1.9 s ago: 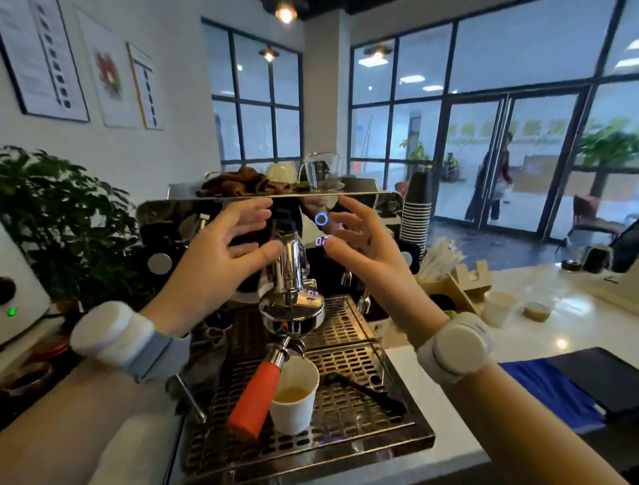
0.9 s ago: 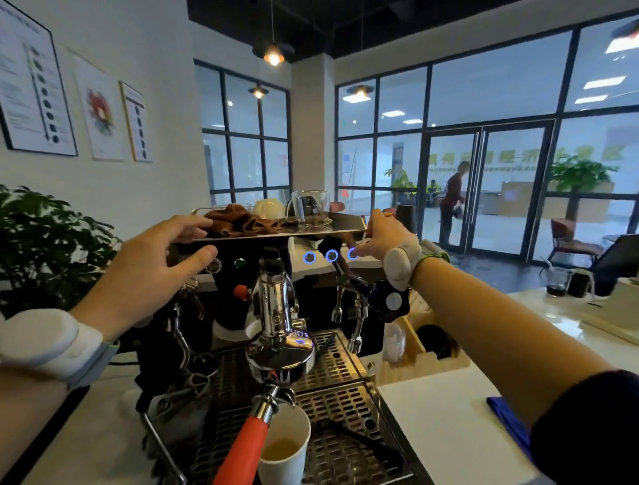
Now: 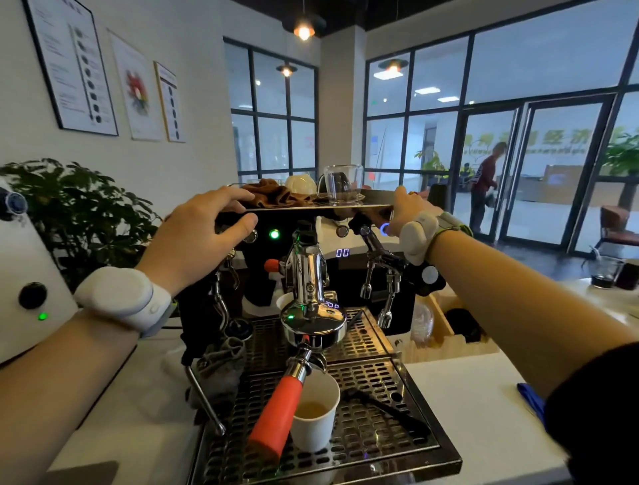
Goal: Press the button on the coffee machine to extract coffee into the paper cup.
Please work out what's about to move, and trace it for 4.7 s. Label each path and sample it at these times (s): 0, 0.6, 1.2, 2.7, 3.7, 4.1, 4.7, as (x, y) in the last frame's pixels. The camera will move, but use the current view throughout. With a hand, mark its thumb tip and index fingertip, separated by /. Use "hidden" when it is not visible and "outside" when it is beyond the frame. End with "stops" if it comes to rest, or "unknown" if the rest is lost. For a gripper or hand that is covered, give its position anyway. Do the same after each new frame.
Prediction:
left hand: (254, 217)/(256, 196) (255, 216)/(256, 197) (254, 217)/(256, 199) (254, 220)/(256, 201) (274, 331)/(273, 292) (261, 402)/(249, 358) (311, 444)/(305, 388)
right hand: (387, 223)/(397, 202) (386, 227)/(397, 204) (384, 226)/(396, 202) (356, 216)/(378, 204) (345, 311)/(365, 257) (336, 424)/(355, 338) (314, 438)/(320, 383)

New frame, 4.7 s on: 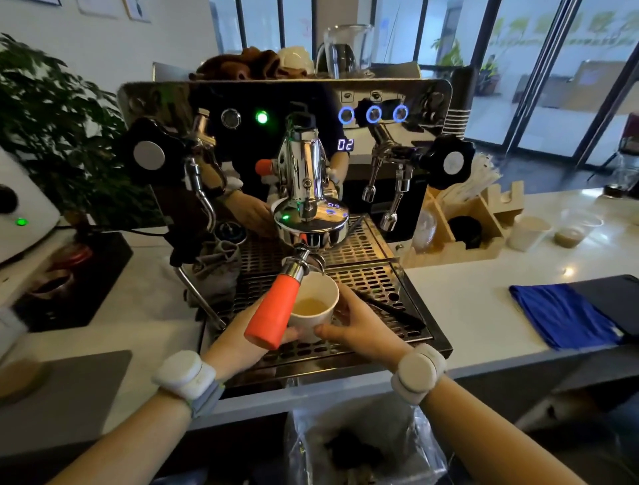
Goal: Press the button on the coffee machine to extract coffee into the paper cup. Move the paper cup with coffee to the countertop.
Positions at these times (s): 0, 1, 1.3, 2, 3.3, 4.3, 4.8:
white paper cup: (312, 306) (441, 323) (560, 303) outside outside (608, 229) (608, 230)
left hand: (310, 337)/(304, 288) (428, 346)/(418, 302) (545, 326)/(535, 284) outside outside/(626, 218) (626, 237)/(598, 227) outside/(600, 231)
right hand: (313, 331)/(319, 284) (442, 352)/(452, 302) (551, 331)/(564, 284) outside outside (627, 237)/(616, 217) outside

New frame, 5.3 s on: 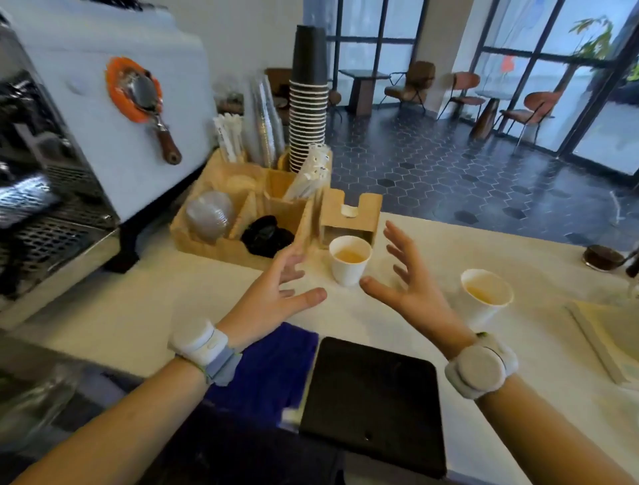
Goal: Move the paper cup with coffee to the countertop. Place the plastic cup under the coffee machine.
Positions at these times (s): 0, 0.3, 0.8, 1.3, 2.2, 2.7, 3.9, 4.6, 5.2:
left hand: (329, 293)/(306, 239) (119, 313)/(104, 247) outside outside outside outside outside outside outside
right hand: (360, 279)/(387, 221) (164, 294)/(199, 222) outside outside outside outside outside outside outside

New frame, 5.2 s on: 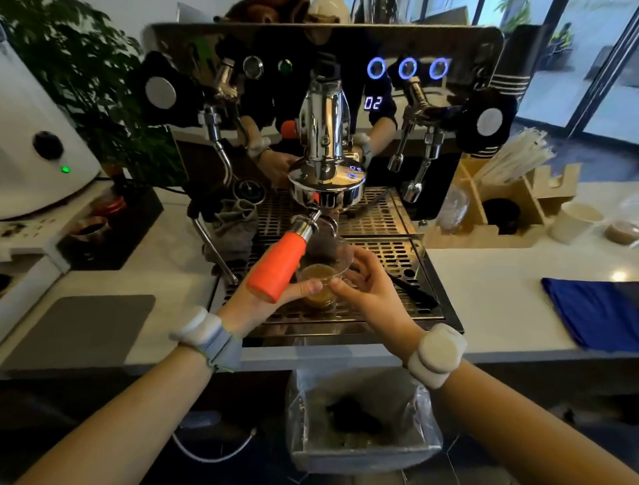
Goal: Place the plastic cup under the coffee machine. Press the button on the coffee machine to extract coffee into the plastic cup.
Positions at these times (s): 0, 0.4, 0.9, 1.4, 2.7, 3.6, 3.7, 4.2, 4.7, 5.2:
left hand: (321, 287)/(306, 248) (321, 286)/(309, 247) (302, 286)/(295, 240) (279, 149)/(289, 115) outside (248, 0)/outside (249, 2)/outside (251, 4)/(264, 5) (252, 8)/(264, 8) (255, 9)/(267, 13)
right hand: (330, 285)/(341, 250) (330, 287)/(344, 251) (347, 260)/(364, 223) (371, 159)/(388, 102) (430, 49)/(456, 11) (441, 59)/(459, 19) (442, 59)/(460, 21) (437, 61)/(459, 22) (441, 57)/(463, 18) (443, 60)/(462, 19)

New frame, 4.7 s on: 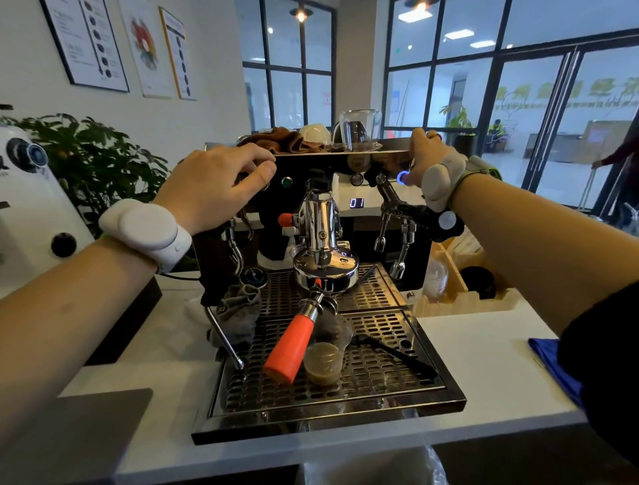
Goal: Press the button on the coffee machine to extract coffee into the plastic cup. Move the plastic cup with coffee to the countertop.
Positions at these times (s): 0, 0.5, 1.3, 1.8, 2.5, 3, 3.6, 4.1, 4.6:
left hand: (273, 161)/(277, 156) (275, 162)/(279, 158) (273, 164)/(279, 158) (275, 164)/(280, 158) (278, 157)/(282, 135) (298, 217)/(290, 167) (282, 294)/(279, 260) (316, 378)/(301, 322) (335, 376)/(325, 336)
right hand: (404, 171)/(415, 146) (406, 173)/(415, 146) (404, 173)/(414, 147) (405, 174)/(415, 151) (347, 113)/(374, 75) (340, 188)/(358, 134) (373, 293)/(384, 250) (338, 372)/(343, 313) (331, 368)/(333, 326)

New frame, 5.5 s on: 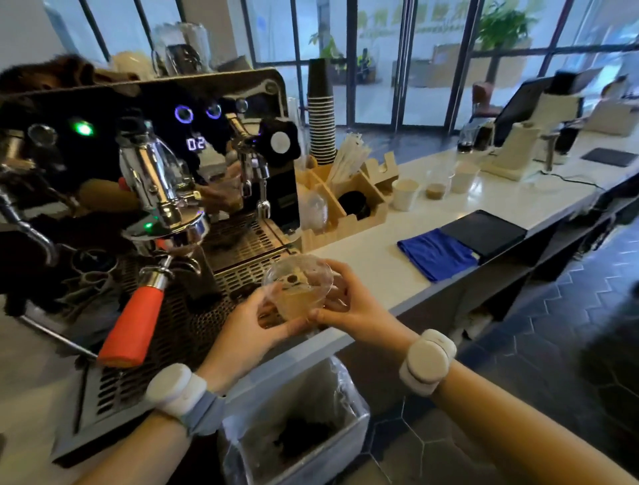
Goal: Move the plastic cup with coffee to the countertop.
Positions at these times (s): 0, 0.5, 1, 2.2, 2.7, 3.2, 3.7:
clear plastic cup: (298, 291) (468, 238) (539, 197) (525, 141) (519, 143) (509, 152) (506, 157)
left hand: (307, 324)/(291, 282) (469, 266)/(441, 236) (534, 224)/(506, 203) (525, 162)/(506, 151) (523, 159)/(492, 156) (512, 169)/(483, 167) (505, 175)/(480, 170)
right hand: (311, 315)/(318, 267) (452, 264)/(458, 231) (522, 224)/(534, 196) (523, 155)/(526, 144) (515, 159)/(511, 148) (510, 168)/(502, 157) (507, 170)/(497, 161)

